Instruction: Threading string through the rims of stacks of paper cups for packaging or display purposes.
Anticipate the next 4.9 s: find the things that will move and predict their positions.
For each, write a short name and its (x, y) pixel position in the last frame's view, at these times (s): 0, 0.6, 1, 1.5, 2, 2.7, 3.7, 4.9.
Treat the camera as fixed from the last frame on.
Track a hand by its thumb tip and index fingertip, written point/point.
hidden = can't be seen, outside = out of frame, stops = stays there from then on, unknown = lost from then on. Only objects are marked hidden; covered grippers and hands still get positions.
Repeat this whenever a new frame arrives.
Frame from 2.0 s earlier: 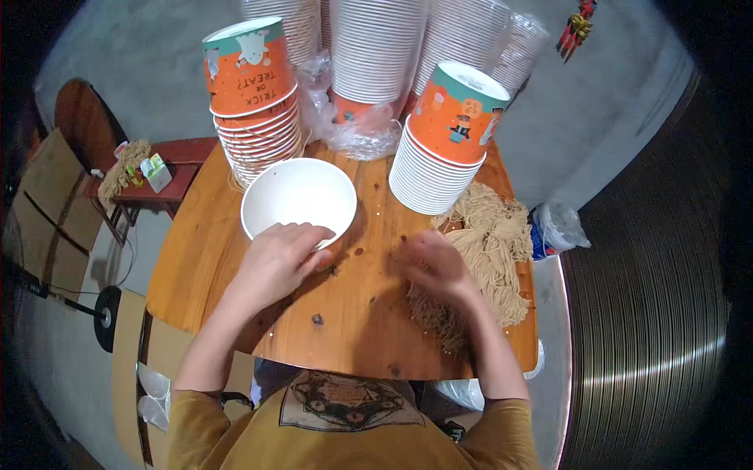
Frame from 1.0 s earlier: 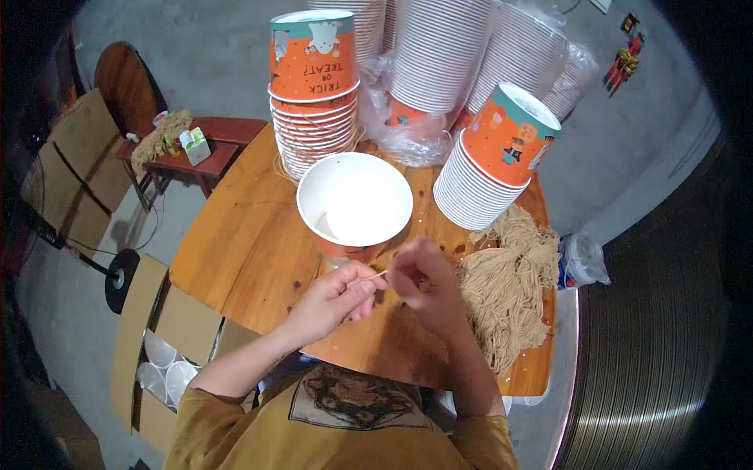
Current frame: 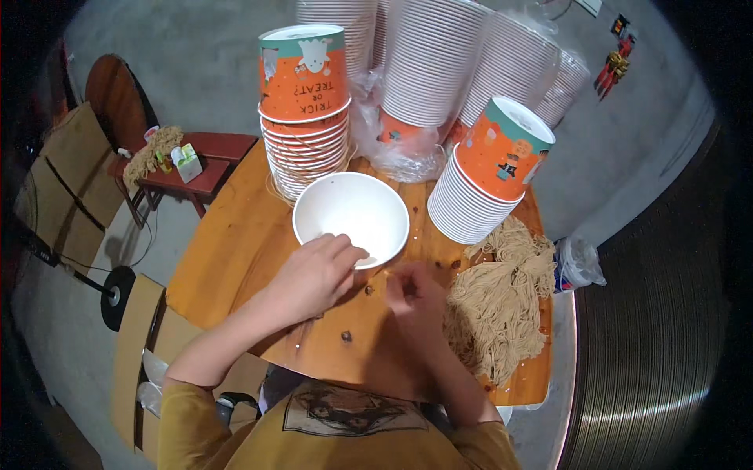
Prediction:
orange paper cup with white inside: (351, 223) (338, 231) (341, 230) (322, 239) (330, 250) (330, 262) (304, 250) (349, 265)
piece of tan string: (389, 275) (371, 264) (374, 264) (374, 265) (378, 263) (378, 244) (352, 245) (377, 249)
left hand: (355, 273)/(358, 257) (338, 276)/(364, 250) (353, 278)/(369, 251) (370, 260)/(363, 266) (358, 249)/(353, 261) (377, 271)/(381, 265) (337, 239)/(335, 223) (381, 240)/(378, 244)
right hand: (384, 282)/(391, 279) (371, 267)/(380, 260) (374, 269)/(383, 263) (375, 271)/(380, 266) (403, 249)/(401, 244) (380, 257)/(374, 257) (367, 254)/(362, 252) (384, 245)/(379, 241)

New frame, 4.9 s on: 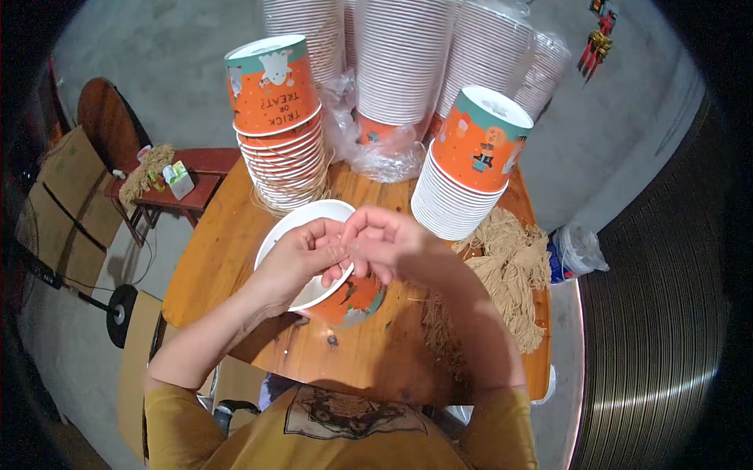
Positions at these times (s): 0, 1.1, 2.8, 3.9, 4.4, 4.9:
orange paper cup with white inside: (322, 268) (340, 269) (345, 263) (352, 262) stops
piece of tan string: (346, 250) (394, 267) (419, 280) (404, 278) stops
left hand: (349, 241)/(349, 245) (379, 266)/(382, 270) (394, 282)/(396, 265) (390, 278)/(395, 267) (392, 272)/(388, 267) (397, 272)/(393, 258)
right hand: (350, 245)/(347, 243) (416, 254)/(401, 259) (445, 261)/(445, 258) (401, 280)/(407, 277) (399, 283)/(409, 278) (404, 281)/(414, 278)

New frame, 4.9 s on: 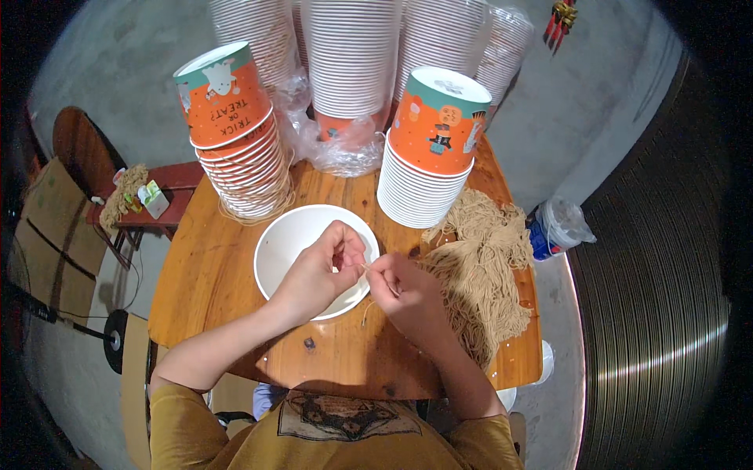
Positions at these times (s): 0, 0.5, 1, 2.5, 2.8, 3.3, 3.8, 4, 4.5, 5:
orange paper cup with white inside: (316, 262) (317, 263) (316, 263) (317, 265) (316, 265) (321, 263) (319, 261) (321, 260) (315, 259) (337, 282)
piece of tan string: (372, 270) (377, 271) (374, 282) (380, 279) (375, 278) (378, 280) (383, 285) (381, 286) (382, 291) (309, 280)
left hand: (362, 268)/(356, 254) (368, 272)/(364, 243) (368, 273)/(362, 245) (366, 278)/(366, 251) (368, 278)/(365, 249) (363, 285)/(363, 271) (361, 284)/(360, 281) (361, 281)/(357, 280) (349, 313)/(342, 292) (290, 309)/(294, 300)
right hand: (371, 277)/(381, 273) (384, 271)/(387, 264) (388, 276)/(384, 271) (384, 278)/(385, 270) (383, 277)/(384, 272) (387, 274)/(390, 272) (379, 289)/(383, 275) (383, 289)/(387, 279) (400, 298)/(404, 289) (323, 269)/(326, 263)

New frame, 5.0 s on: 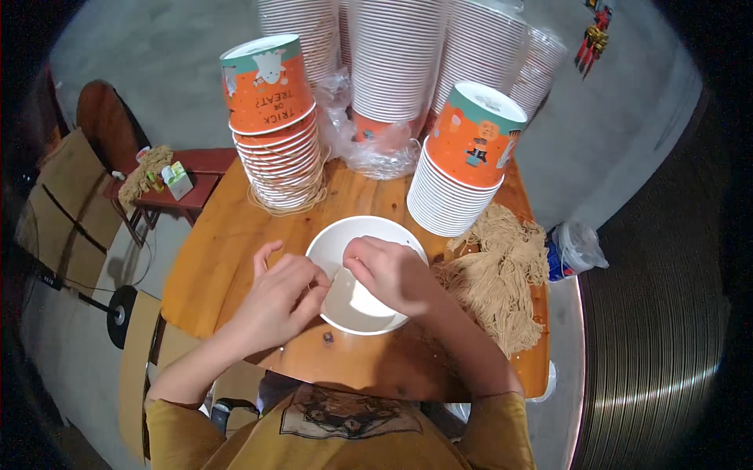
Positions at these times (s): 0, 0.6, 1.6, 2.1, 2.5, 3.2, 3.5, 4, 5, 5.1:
orange paper cup with white inside: (365, 278) (366, 256) (369, 254) (369, 251) (369, 252) (372, 262) (371, 262) (321, 265) (325, 252) (325, 252)
piece of tan string: (338, 274) (358, 254) (339, 274) (329, 284) (336, 276) (348, 272) (347, 267) (375, 218) (356, 222) (358, 220)
left hand: (316, 301)/(321, 292) (313, 290)/(319, 280) (326, 290)/(325, 275) (325, 293)/(323, 277) (330, 282)/(325, 274) (339, 311)/(334, 299) (330, 317)/(335, 307) (277, 241)/(291, 229) (344, 308)/(349, 279) (353, 311)/(358, 276)
right hand: (352, 264)/(355, 259) (377, 242)/(385, 240) (337, 286)/(346, 278) (343, 282)/(341, 276) (342, 274)/(345, 267) (358, 258)/(365, 254) (359, 260)/(365, 255) (443, 210)/(438, 226) (385, 278)/(386, 256) (359, 308)/(356, 287)

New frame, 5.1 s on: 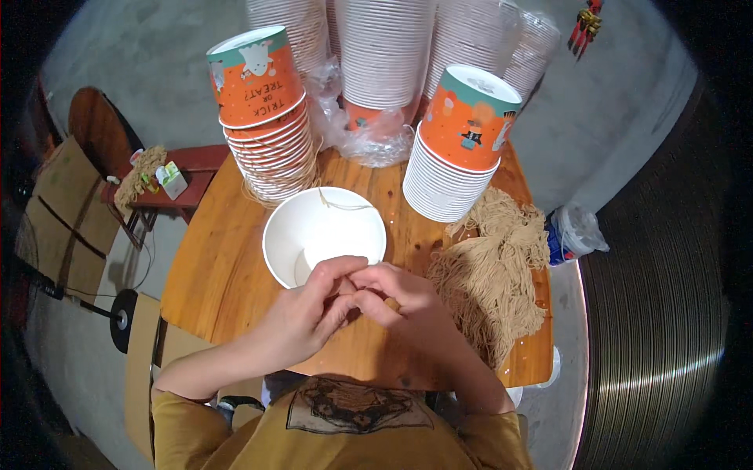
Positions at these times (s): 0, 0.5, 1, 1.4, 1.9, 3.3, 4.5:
piece of tan string: (355, 208) (357, 206) (369, 265) (355, 264) (353, 255) (375, 260) (350, 237)
left hand: (353, 301)/(358, 265) (315, 294)/(322, 267) (343, 278)/(356, 242) (331, 272)/(335, 228) (332, 268)/(333, 223) (361, 269)/(366, 254) (389, 258)/(391, 256)
right hand: (360, 298)/(356, 276) (368, 297)/(372, 294) (375, 283)/(377, 276) (366, 270)/(370, 260) (359, 264)/(368, 255) (384, 277)/(388, 271) (391, 248)/(382, 238)

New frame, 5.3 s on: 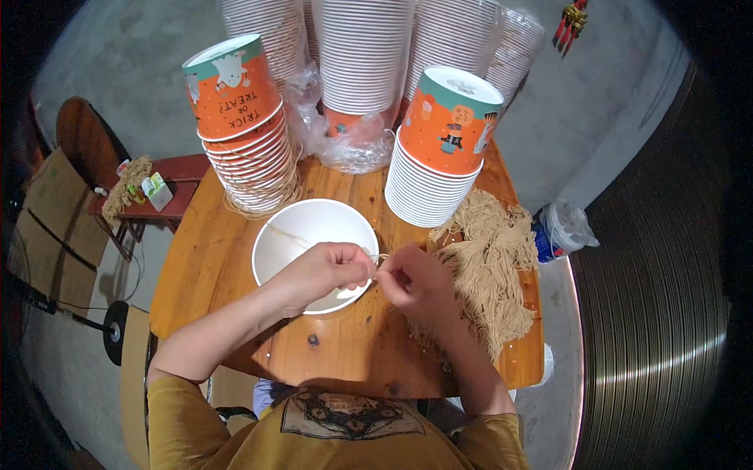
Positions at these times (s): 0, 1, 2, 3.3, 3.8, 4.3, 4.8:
piece of tan string: (372, 258) (375, 269) (376, 271) (370, 279) (368, 275) (368, 273) (368, 268)
left hand: (372, 271)/(372, 277) (365, 276)/(368, 259) (363, 277)/(379, 248) (362, 274)/(358, 266) (359, 276)/(353, 272) (364, 270)/(359, 267) (368, 271)/(367, 251)

